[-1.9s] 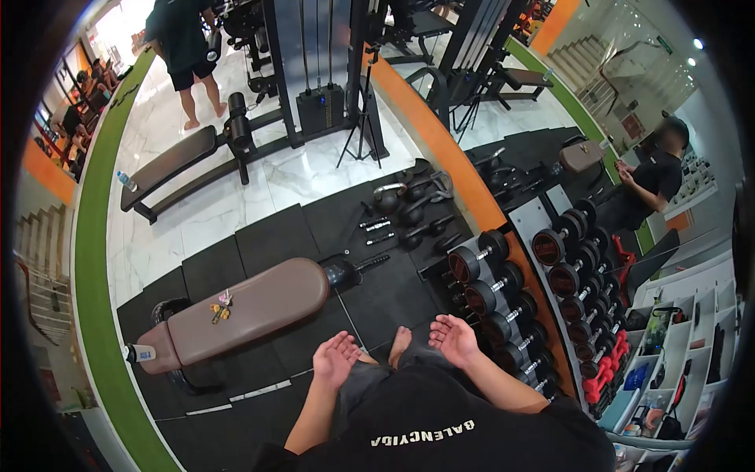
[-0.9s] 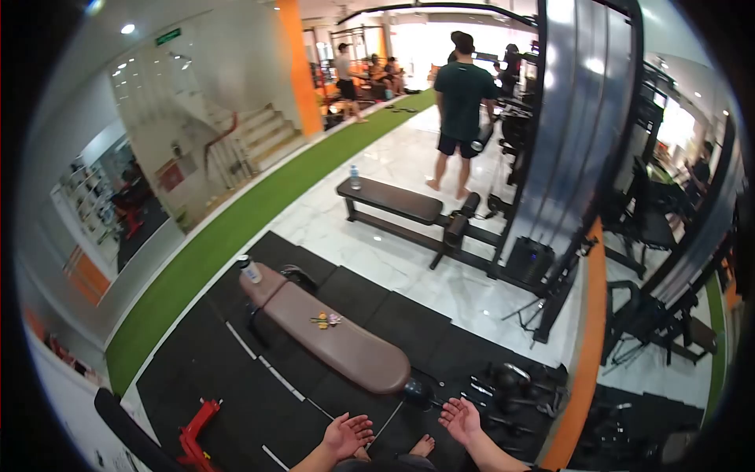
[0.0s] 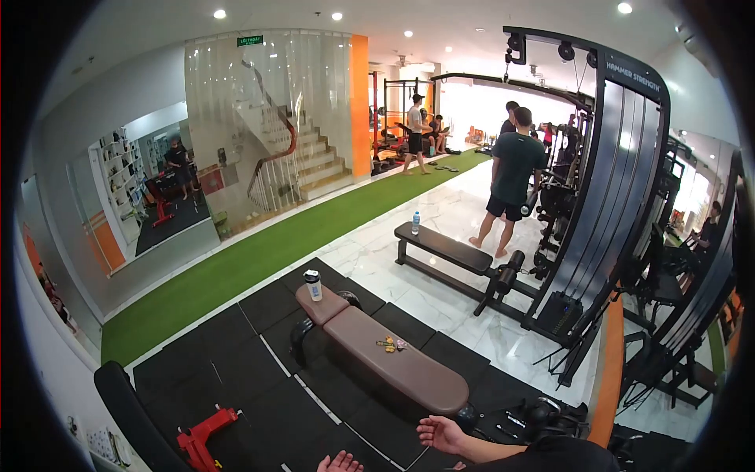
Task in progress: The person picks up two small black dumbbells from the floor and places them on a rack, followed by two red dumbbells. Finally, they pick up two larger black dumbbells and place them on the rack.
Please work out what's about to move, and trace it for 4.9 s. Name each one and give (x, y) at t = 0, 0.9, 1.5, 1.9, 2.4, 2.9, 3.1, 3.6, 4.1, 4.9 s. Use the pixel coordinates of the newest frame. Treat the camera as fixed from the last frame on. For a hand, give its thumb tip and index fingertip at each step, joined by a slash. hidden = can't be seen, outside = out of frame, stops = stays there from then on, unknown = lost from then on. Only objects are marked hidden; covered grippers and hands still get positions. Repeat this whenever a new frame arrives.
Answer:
left hand: (327, 456)/(343, 451) (242, 421)/(252, 414) (244, 369)/(255, 363) (232, 339)/(241, 334) (192, 343)/(197, 338) (186, 321)/(191, 317) (182, 302)/(188, 300) (183, 296)/(188, 293) (197, 289)/(203, 290) (254, 362)/(255, 372)
right hand: (432, 417)/(422, 423) (300, 364)/(294, 370) (309, 341)/(304, 348) (296, 328)/(290, 332) (230, 309)/(226, 315) (221, 295)/(218, 300) (217, 281)/(213, 286) (217, 273)/(212, 276) (216, 278)/(213, 280) (256, 434)/(257, 426)

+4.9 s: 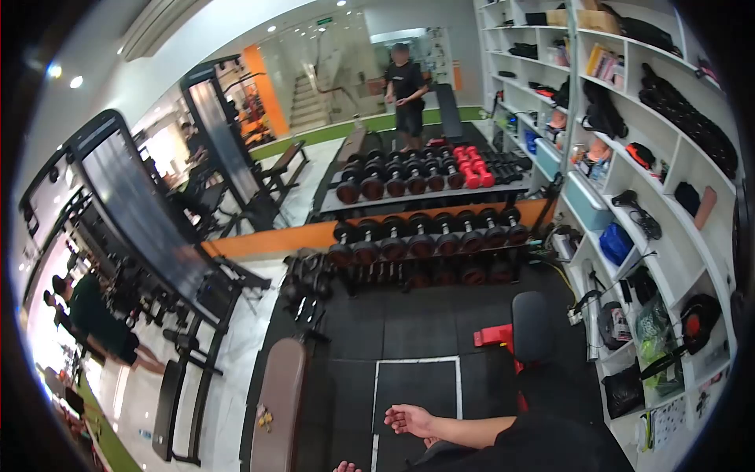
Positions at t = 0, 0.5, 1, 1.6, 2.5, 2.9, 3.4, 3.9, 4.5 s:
left hand: (335, 470)/(345, 463) (349, 369)/(362, 368) (355, 295)/(367, 296) (401, 230)/(409, 233) (404, 182)/(411, 184) (418, 177)/(426, 179) (435, 176)/(440, 176) (419, 184)/(424, 183) (421, 185)/(427, 185)
right hand: (395, 408)/(388, 415) (430, 358)/(423, 362) (423, 303)/(416, 305) (463, 229)/(457, 231) (439, 183)/(434, 186) (456, 180)/(451, 183) (467, 177)/(463, 179) (460, 179)/(454, 182) (460, 182)/(455, 185)

